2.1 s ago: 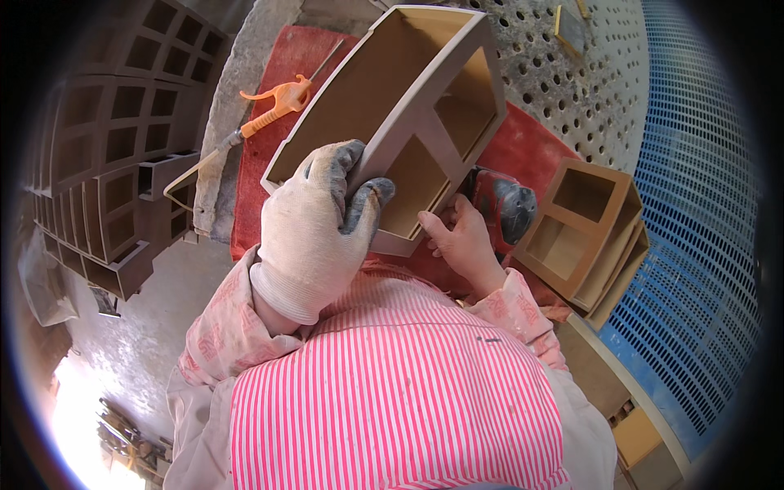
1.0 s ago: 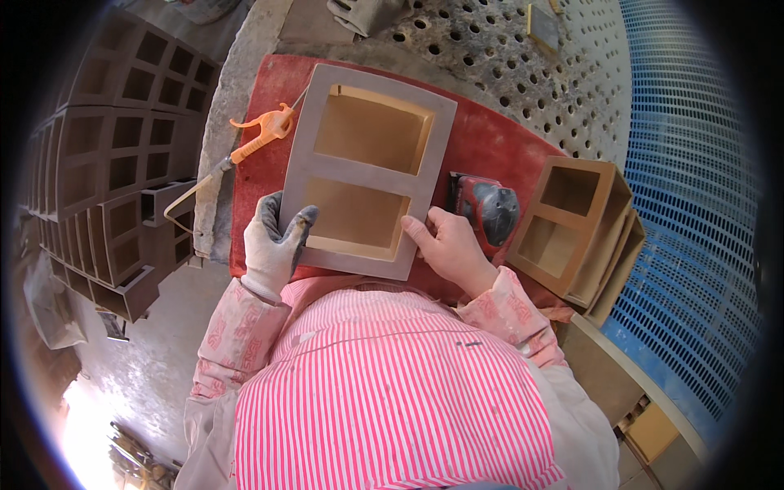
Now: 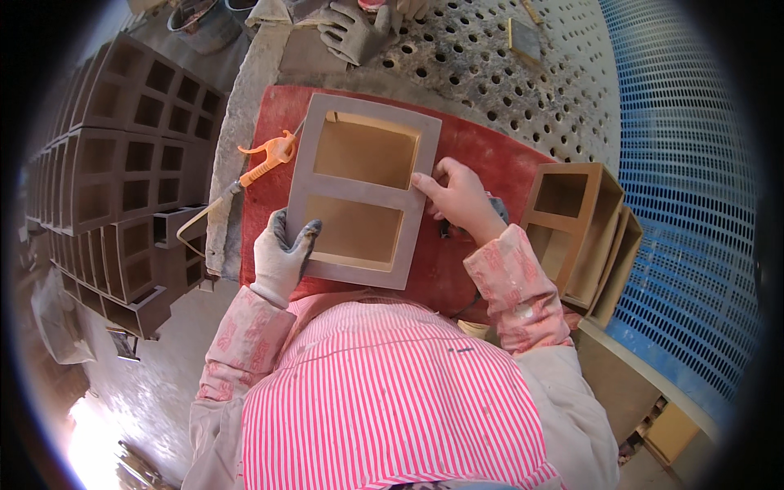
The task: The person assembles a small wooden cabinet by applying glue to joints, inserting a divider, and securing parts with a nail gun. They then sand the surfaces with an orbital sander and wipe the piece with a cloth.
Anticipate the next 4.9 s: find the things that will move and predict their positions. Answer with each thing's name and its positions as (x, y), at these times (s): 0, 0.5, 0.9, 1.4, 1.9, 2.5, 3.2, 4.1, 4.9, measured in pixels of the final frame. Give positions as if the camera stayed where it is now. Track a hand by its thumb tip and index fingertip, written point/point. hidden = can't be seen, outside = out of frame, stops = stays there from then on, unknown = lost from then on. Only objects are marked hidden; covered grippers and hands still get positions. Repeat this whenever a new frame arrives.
red and grey orbital sander: (492, 213) (492, 213) (492, 213) (492, 213) (492, 213) (469, 219) (470, 214) (473, 208) (479, 219)
left hand: (315, 225)/(302, 213) (316, 222)/(303, 211) (317, 223)/(305, 213) (317, 224)/(305, 208) (316, 219)/(302, 203) (324, 211)/(319, 203) (319, 207)/(322, 202) (312, 200)/(321, 202) (319, 203)/(329, 203)
right hand: (414, 179)/(433, 176) (406, 128)/(425, 115) (404, 128)/(424, 117) (439, 152)/(444, 143) (471, 167)/(471, 151) (465, 213)/(492, 183) (470, 212)/(498, 186) (468, 210)/(497, 186) (402, 217)/(408, 199)

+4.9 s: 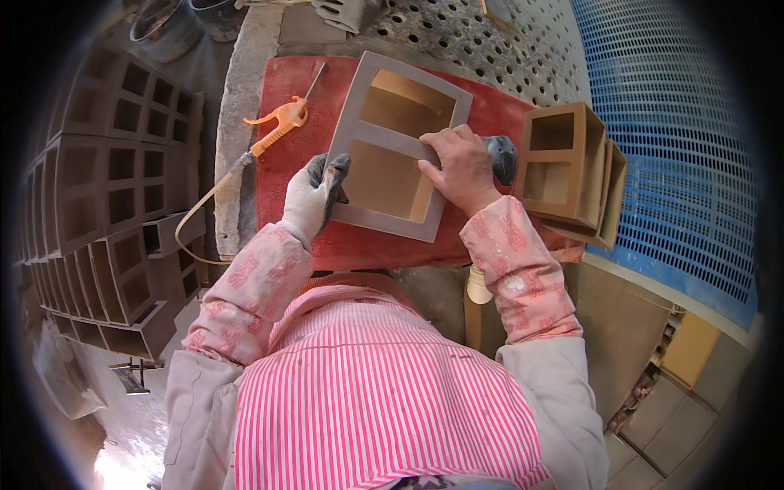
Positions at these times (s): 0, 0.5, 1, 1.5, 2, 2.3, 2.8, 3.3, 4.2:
small grey wooden cabinet with two openings: (394, 143) (391, 178) (390, 176) (380, 146) (359, 198) (369, 190) (369, 185) (361, 188) (362, 186)
left hand: (343, 158)/(347, 161) (316, 141)/(335, 110) (314, 144)/(330, 113) (304, 139)/(293, 106) (248, 178)/(251, 158) (243, 210)/(251, 195) (270, 240)/(269, 219) (322, 266)/(276, 229) (325, 260)/(280, 221)
right hand: (423, 163)/(427, 145) (429, 148)/(429, 136) (416, 137)/(415, 132) (396, 150)/(396, 129) (367, 214)/(375, 198) (370, 208)/(374, 197) (406, 227)/(400, 207) (393, 255)/(389, 238) (395, 250)/(392, 227)

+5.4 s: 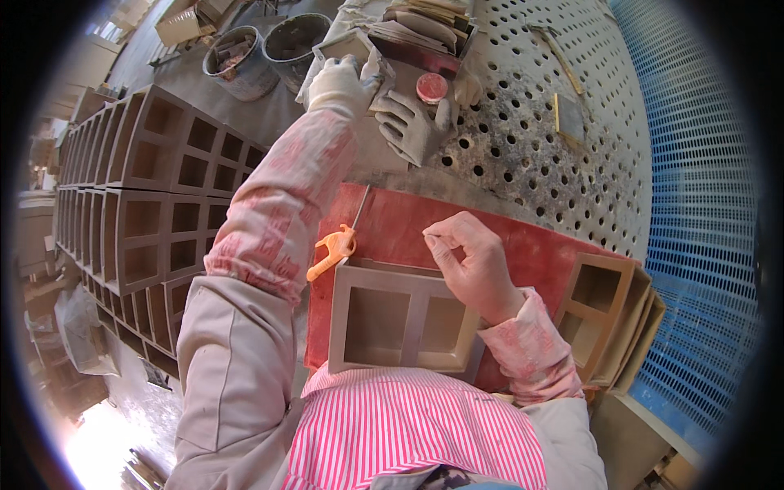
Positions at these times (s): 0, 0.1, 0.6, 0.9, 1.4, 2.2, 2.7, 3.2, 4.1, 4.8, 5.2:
small white glue bottle: (368, 69) (373, 83) (408, 178) (414, 205) (425, 227) (425, 229) (439, 232) (251, 267) (379, 385) stops
left hand: (376, 77)/(350, 65) (378, 74)/(352, 67) (402, 201)/(399, 172) (413, 220)/(409, 197) (389, 234)/(385, 217) (405, 247)/(421, 197) (424, 243)/(437, 222) (280, 276)/(281, 253) (382, 401)/(376, 377) (389, 397)/(383, 384) (387, 397)/(383, 387)
right hand: (432, 239)/(431, 236) (426, 231)/(426, 228) (413, 207)/(408, 164) (417, 220)/(413, 198) (430, 233)/(430, 222) (374, 77)/(374, 75) (375, 75)/(378, 73) (454, 150)/(459, 152) (426, 362)/(429, 362) (423, 372)/(427, 369) (423, 373)/(427, 369)

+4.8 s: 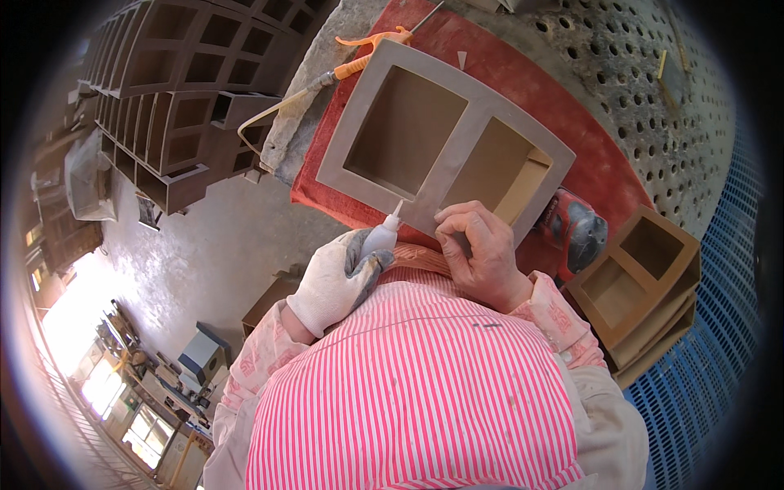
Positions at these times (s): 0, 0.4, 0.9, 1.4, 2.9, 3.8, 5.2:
small white glue bottle: (381, 238) (381, 237) (359, 230) (347, 241) (403, 259) (364, 248) (384, 236)
left hand: (381, 258)/(379, 241) (379, 257)/(378, 244) (361, 249)/(361, 224) (353, 258)/(355, 233) (388, 278)/(407, 238) (347, 268)/(367, 229) (381, 257)/(383, 239)
right hand: (439, 235)/(448, 230) (439, 236)/(447, 232) (442, 214)/(444, 211) (428, 193)/(426, 194) (464, 208)/(467, 206) (431, 241)/(436, 238) (460, 216)/(465, 215)

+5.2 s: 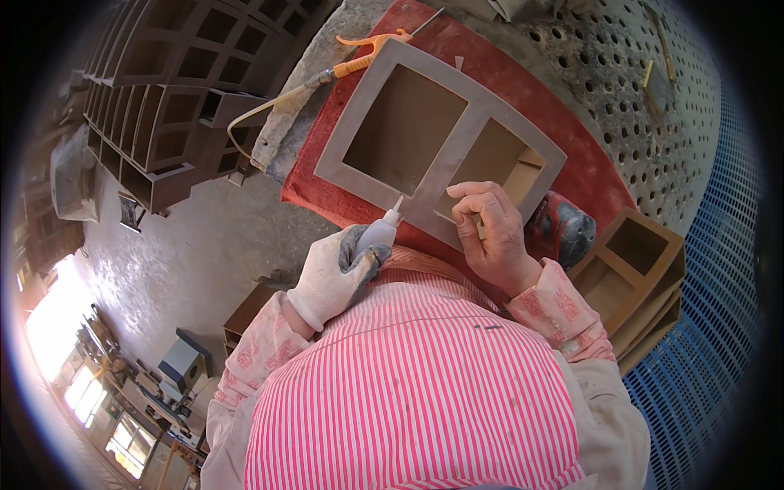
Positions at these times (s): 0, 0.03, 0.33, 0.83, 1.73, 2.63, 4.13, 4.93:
small white glue bottle: (379, 234) (378, 234) (370, 230) (400, 265) (395, 264) (406, 241) (379, 234) (384, 245)
left hand: (375, 255)/(376, 238) (375, 255)/(376, 238) (363, 249)/(369, 230) (381, 277)/(400, 237) (382, 283)/(393, 242) (385, 256)/(408, 216) (382, 252)/(375, 233) (368, 260)/(384, 229)
right hand: (456, 214)/(461, 212) (456, 214)/(461, 212) (458, 213)/(463, 211) (463, 205)/(467, 205) (420, 196)/(419, 195) (468, 207)/(471, 206) (467, 208)/(469, 208) (474, 219)/(477, 218)

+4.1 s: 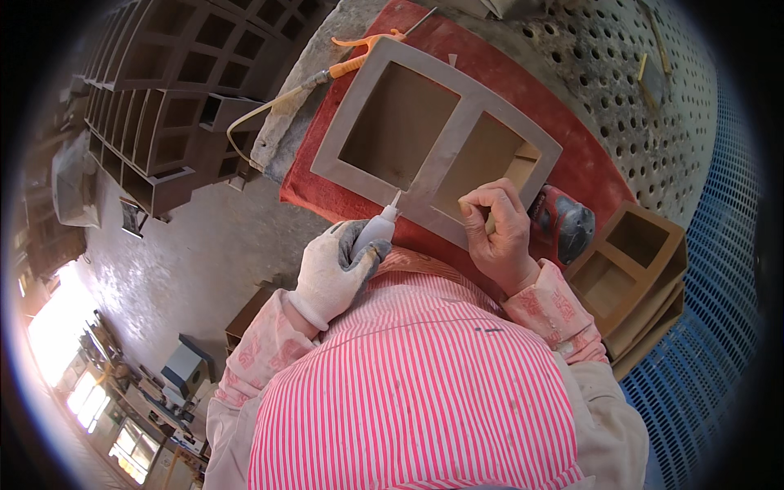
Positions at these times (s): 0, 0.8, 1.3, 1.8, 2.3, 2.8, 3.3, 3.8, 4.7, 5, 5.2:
small white glue bottle: (376, 232) (382, 242) (391, 245) (394, 246) (427, 263) (404, 252) (395, 247) (401, 244) (401, 243) (407, 264) (422, 271)
left hand: (380, 249)/(372, 230) (366, 257)/(381, 226) (387, 268)/(391, 234) (390, 269)/(396, 237) (400, 280)/(425, 241) (388, 266)/(408, 229) (388, 269)/(392, 235) (403, 261)/(395, 242) (399, 262)/(395, 243) (391, 284)/(404, 241) (402, 289)/(425, 250)
right hand: (463, 203)/(466, 203) (471, 213)/(474, 212) (446, 208)/(447, 208) (446, 207)/(446, 206) (462, 206)/(464, 204) (456, 232)/(462, 233) (462, 232)/(468, 229) (464, 225)/(470, 223) (464, 227)/(469, 222) (478, 218)/(481, 216) (497, 209)/(496, 208)

